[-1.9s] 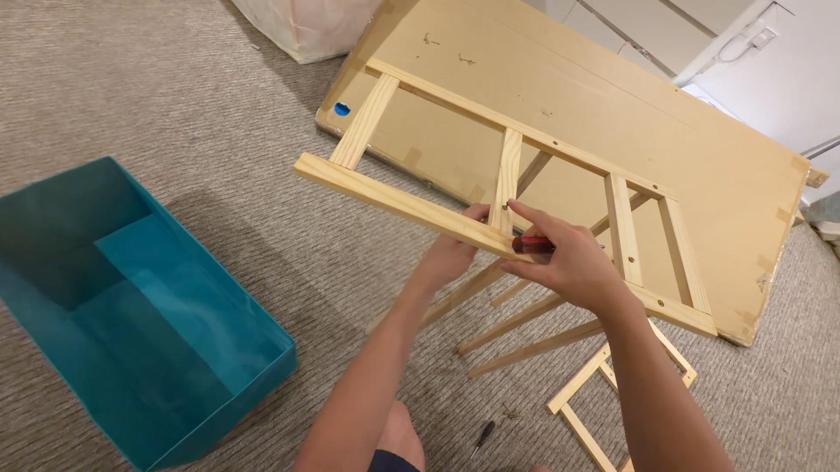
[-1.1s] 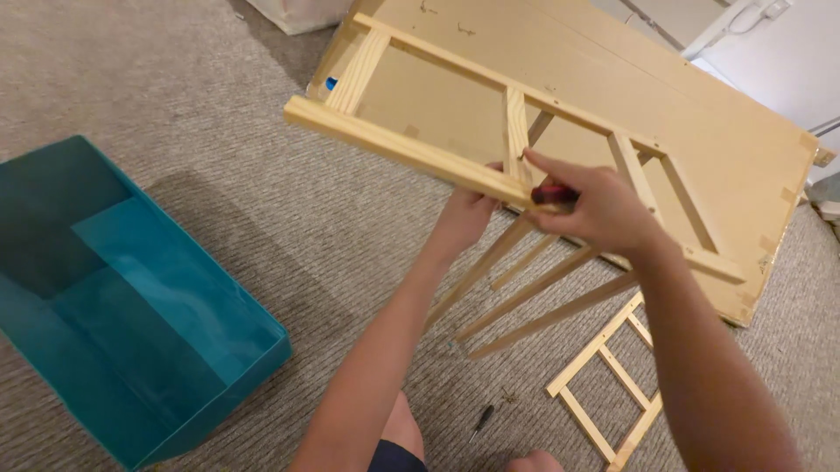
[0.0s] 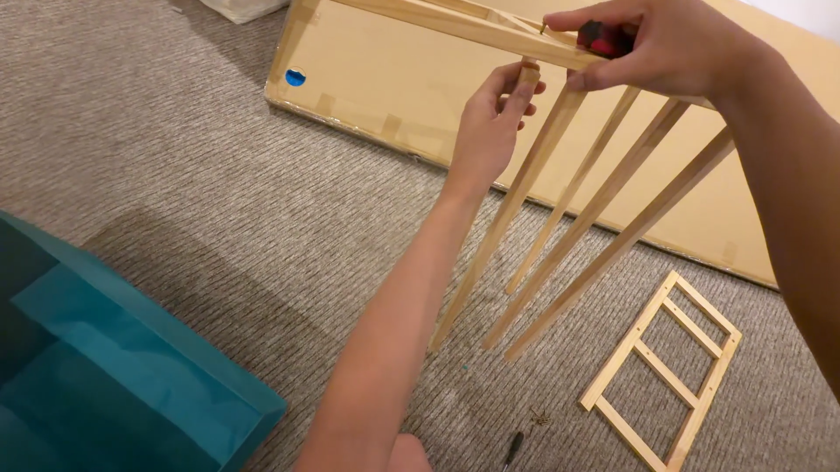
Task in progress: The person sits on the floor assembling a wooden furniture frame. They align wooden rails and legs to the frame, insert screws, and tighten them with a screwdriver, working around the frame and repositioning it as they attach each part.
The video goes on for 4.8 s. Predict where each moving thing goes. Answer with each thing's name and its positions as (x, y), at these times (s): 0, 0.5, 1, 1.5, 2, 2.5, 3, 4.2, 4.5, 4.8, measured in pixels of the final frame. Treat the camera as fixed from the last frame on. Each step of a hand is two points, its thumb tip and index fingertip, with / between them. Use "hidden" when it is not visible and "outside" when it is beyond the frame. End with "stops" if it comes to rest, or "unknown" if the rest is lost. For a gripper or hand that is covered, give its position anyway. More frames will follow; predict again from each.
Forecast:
wooden ladder frame with attached rails: (518, 29) (507, 34) (509, 33) (506, 37) (535, 108) (534, 173) (593, 195) (593, 195) (584, 195) (542, 182)
red-handled screwdriver: (601, 38) (591, 47) (592, 53) (589, 59) (569, 191) (549, 272) (698, 155) (717, 121) (703, 112) (711, 116)
long wooden rail: (528, 79) (468, 215) (467, 221) (463, 223) (481, 254) (448, 318) (456, 314) stops
left hand: (531, 80)/(538, 70) (523, 72)/(533, 66) (524, 74)/(530, 72) (522, 77)/(521, 71) (502, 174)/(499, 148) (492, 248)/(479, 209) (504, 259)/(492, 223) (418, 342)/(396, 341) (539, 257)/(480, 208) (498, 266)/(485, 159)
right hand: (573, 93)/(556, 25) (568, 101)/(546, 34) (563, 105)/(545, 38) (561, 111)/(539, 44) (544, 231)/(527, 131) (528, 328)/(508, 212) (787, 110)/(658, 141) outside/(731, 121) outside/(722, 108) outside/(733, 111)

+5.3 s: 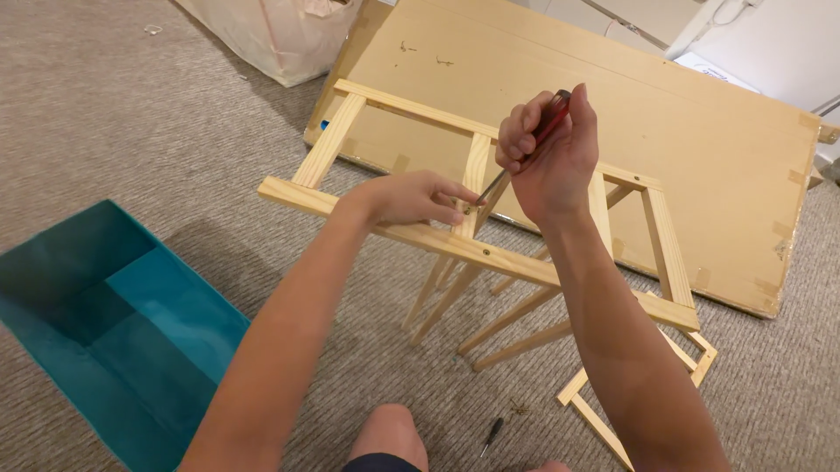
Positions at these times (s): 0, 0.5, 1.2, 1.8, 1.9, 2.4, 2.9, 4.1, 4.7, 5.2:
red-handled screwdriver: (530, 142) (517, 144) (485, 143) (493, 147) (487, 149) (493, 150) (500, 145) (493, 147) (487, 156) (496, 134)
left hand: (462, 223)/(482, 201) (461, 220)/(480, 195) (462, 219)/(484, 205) (460, 220)/(483, 205) (461, 220)/(483, 206) (462, 222)/(487, 207) (462, 219)/(486, 206) (404, 287)/(397, 288) (449, 252)/(453, 237) (444, 254)/(446, 234)
right hand: (588, 83)/(540, 134) (570, 86)/(528, 137) (488, 104)/(471, 85) (488, 129)/(497, 115) (483, 137)/(476, 127) (499, 159)/(508, 140) (498, 158)/(504, 132) (506, 145)/(501, 130) (482, 149)/(484, 131) (486, 135)/(497, 113)

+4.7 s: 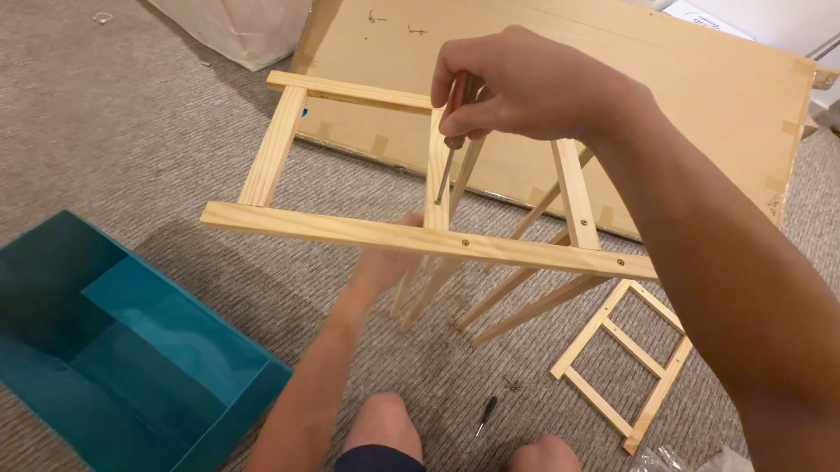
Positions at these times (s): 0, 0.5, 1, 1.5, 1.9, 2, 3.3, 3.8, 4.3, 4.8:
wooden ladder frame with attached rails: (437, 160) (437, 160) (437, 160) (429, 133) (437, 135) (433, 139) (432, 158) (436, 154) (433, 166) (429, 160)
red-handled screwdriver: (454, 134) (460, 109) (446, 78) (450, 86) (462, 119) (460, 127) hidden (436, 150) (437, 152) (429, 147)
long wooden rail: (411, 275) (404, 278) (393, 174) hidden hidden hidden hidden hidden hidden hidden
left hand: (428, 235)/(433, 219) (423, 238)/(424, 217) (362, 209)/(348, 192) (404, 162)/(400, 226) (434, 170)/(438, 233) (435, 172)/(443, 238) (445, 195)/(451, 235) (444, 184)/(445, 238) (440, 176)/(446, 227) (442, 177)/(453, 232)
right hand: (448, 126)/(449, 105) (449, 111)/(460, 84) (448, 86)/(460, 76) (451, 86)/(451, 75) (465, 115)/(471, 112) (468, 123)/(475, 121) (475, 151)/(492, 140) (464, 141)/(456, 138) (481, 136)/(474, 143) (459, 142)/(479, 138)

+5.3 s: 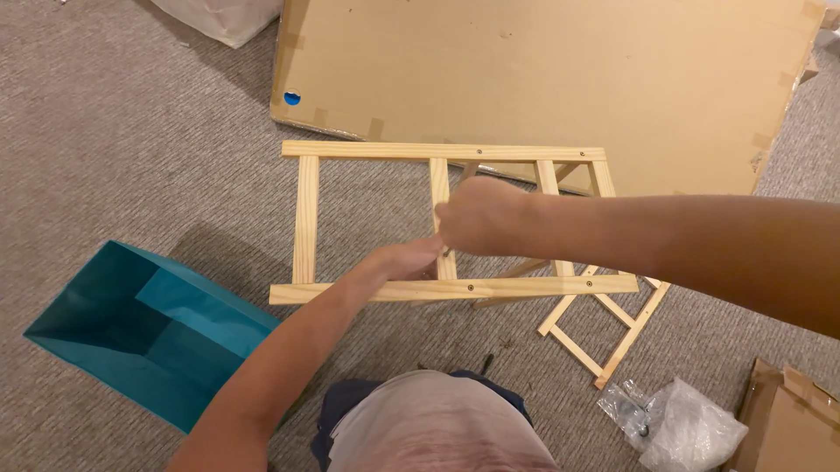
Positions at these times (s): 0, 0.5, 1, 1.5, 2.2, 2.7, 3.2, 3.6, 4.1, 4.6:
left hand: (452, 226)/(463, 253) (453, 233)/(460, 257) (455, 245)/(468, 253) (457, 229)/(465, 254) stops
right hand: (470, 237)/(471, 232) (480, 243)/(481, 241) (482, 243)/(496, 242) (483, 240)/(485, 241) (476, 237)/(487, 230) (476, 245)/(487, 243) (472, 239)/(484, 228) (475, 247)/(483, 234) (472, 253)/(486, 248) (472, 241)/(467, 231)

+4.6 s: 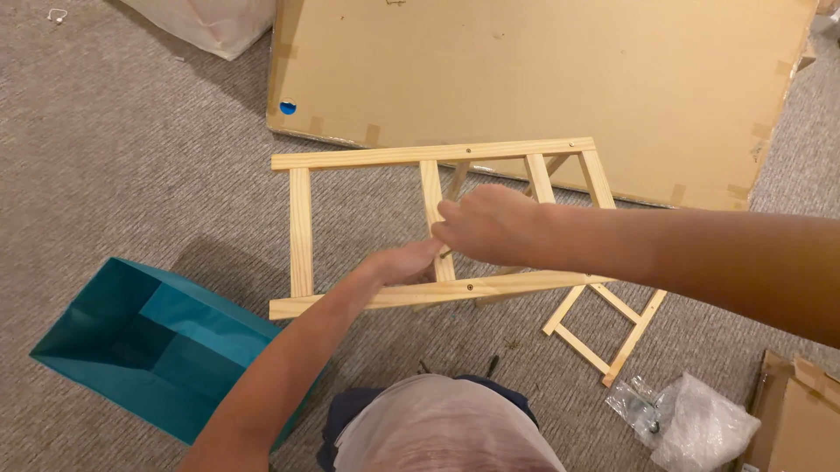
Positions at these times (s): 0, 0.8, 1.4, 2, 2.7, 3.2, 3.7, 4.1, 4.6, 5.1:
red-handled screwdriver: (448, 252) (439, 247) (444, 250) (515, 126) (654, 242) (663, 246) (653, 250) (643, 249) stops
left hand: (446, 231)/(457, 261) (444, 233)/(456, 257) (443, 232)/(443, 266) (431, 233)/(429, 256) (433, 246)/(426, 247) (438, 236)/(428, 238) (434, 237)/(423, 237) (435, 241)/(417, 231) (449, 329)/(434, 318) (465, 295)/(466, 273)
right hand: (463, 241)/(458, 231) (463, 234)/(463, 232) (472, 235)/(479, 241) (520, 144)/(532, 135) (615, 249)/(629, 260) (620, 251)/(637, 263) (615, 250)/(628, 259) (611, 251)/(618, 254) (607, 257)/(616, 253) (623, 252)/(615, 258)

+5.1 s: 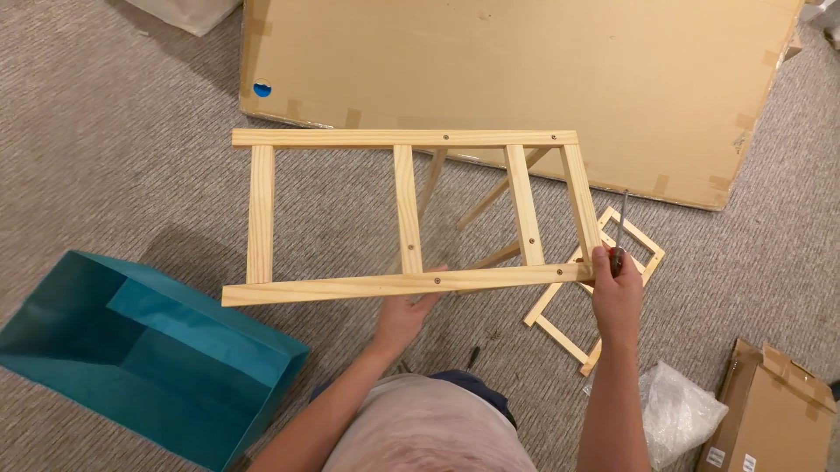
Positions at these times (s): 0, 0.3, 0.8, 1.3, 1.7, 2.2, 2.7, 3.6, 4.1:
red-handled screwdriver: (618, 244) (617, 233) (491, 276) (463, 275) (451, 273) (431, 282) hidden hidden (436, 268)
left hand: (442, 292)/(443, 270) (439, 288)/(441, 272) (413, 270)/(444, 270) (426, 270)/(441, 279) (426, 269)/(441, 277) (425, 268)/(442, 272) (449, 309)/(450, 281) (463, 289)/(459, 286) (462, 282)/(461, 274)
right hand: (602, 250)/(594, 256) (617, 243)/(602, 256) (494, 286)/(501, 268) (483, 277)/(490, 267) (485, 272)/(486, 265) (473, 284)/(482, 274) (457, 288)/(463, 279) (465, 290)/(471, 287) (443, 278)/(448, 267)

